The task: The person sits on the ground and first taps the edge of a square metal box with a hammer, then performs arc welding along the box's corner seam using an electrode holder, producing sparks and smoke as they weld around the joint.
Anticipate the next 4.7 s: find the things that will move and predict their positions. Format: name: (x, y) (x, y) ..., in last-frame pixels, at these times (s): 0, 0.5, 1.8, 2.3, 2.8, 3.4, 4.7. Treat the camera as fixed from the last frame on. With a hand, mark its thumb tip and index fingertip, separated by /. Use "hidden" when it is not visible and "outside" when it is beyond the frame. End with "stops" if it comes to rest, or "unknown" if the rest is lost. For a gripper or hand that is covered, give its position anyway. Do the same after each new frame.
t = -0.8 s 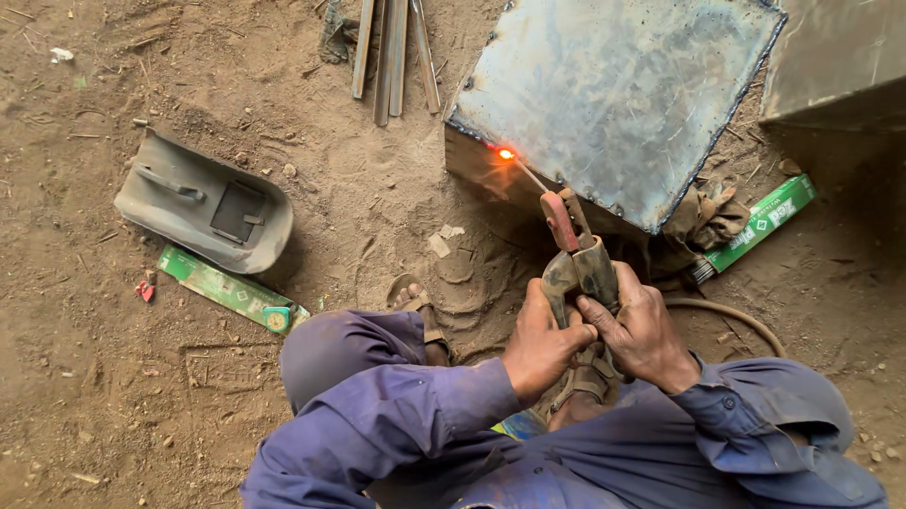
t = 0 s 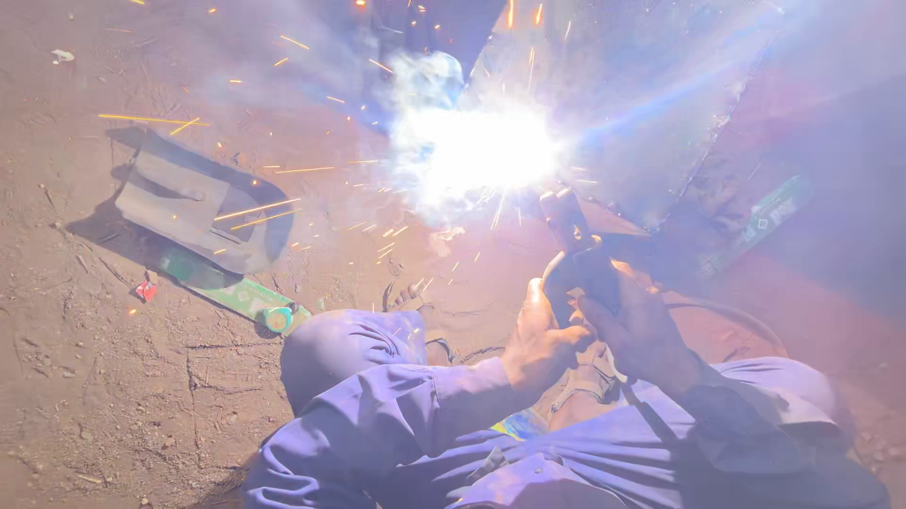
electrode holder with red lever: (580, 259) (594, 280) (592, 278) (595, 281) (591, 279) (592, 281) (632, 252)
left hand: (588, 333)/(568, 280) (606, 354)/(579, 316) (603, 353)/(578, 316) (608, 355)/(582, 318) (606, 355)/(584, 316) (601, 355)/(581, 309) (611, 351)/(602, 298)
right hand: (581, 301)/(582, 276) (595, 318)/(608, 298) (595, 322)/(599, 290) (598, 319)/(611, 301) (593, 319)/(607, 296) (589, 321)/(598, 290) (623, 287)/(635, 267)

